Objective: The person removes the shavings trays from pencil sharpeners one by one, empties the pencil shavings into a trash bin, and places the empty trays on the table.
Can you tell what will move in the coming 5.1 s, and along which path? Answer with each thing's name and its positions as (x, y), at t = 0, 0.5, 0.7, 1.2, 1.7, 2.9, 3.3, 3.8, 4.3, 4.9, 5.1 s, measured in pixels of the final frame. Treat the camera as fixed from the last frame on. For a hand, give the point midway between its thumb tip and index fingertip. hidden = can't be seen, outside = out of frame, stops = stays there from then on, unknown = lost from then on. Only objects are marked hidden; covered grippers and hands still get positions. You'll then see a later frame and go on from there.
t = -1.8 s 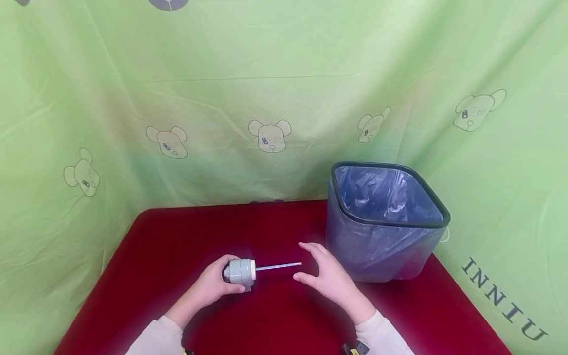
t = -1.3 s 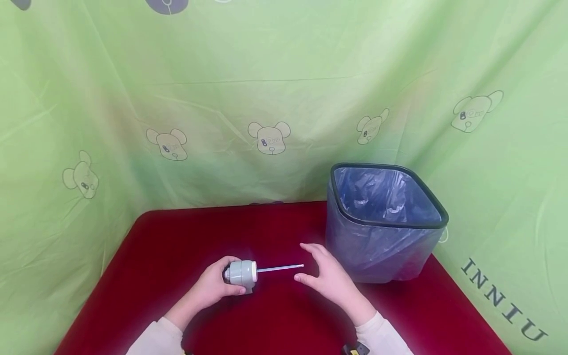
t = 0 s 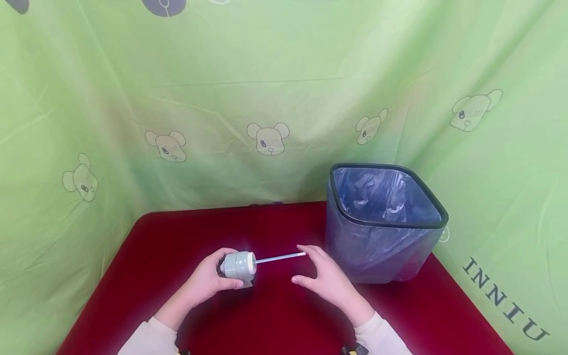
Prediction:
gray-blue pencil sharpener with pencil: (239, 265) (240, 264) (241, 263) (242, 263) (244, 261) (247, 263) stops
left hand: (245, 272) (246, 269) (247, 268) (249, 268) (250, 267) (254, 268) stops
right hand: (300, 265) (298, 266) (297, 266) (293, 267) (286, 268) (275, 274) (271, 275) stops

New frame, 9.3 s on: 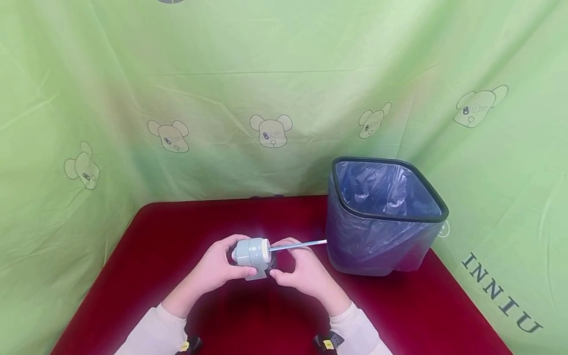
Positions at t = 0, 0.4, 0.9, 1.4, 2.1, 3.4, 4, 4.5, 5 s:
right hand: (276, 263) (276, 263) (277, 264) (278, 264) (279, 263) (283, 261) (287, 261) stops

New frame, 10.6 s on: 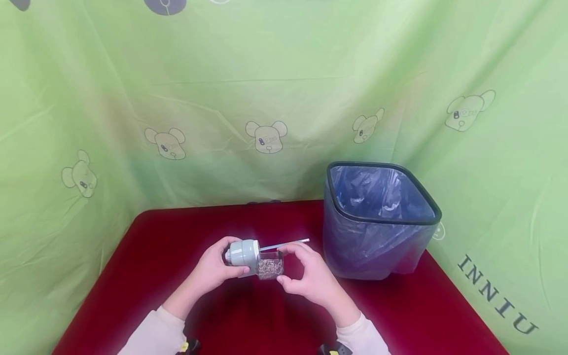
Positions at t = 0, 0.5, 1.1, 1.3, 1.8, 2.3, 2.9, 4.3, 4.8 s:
gray-blue pencil sharpener with pencil: (242, 254) (244, 257) (244, 258) (243, 259) (244, 262) (245, 264) (245, 269) (247, 272) (247, 273)
left hand: (250, 259) (251, 261) (251, 262) (251, 263) (252, 267) (251, 269) (253, 274) (254, 278) (254, 279)

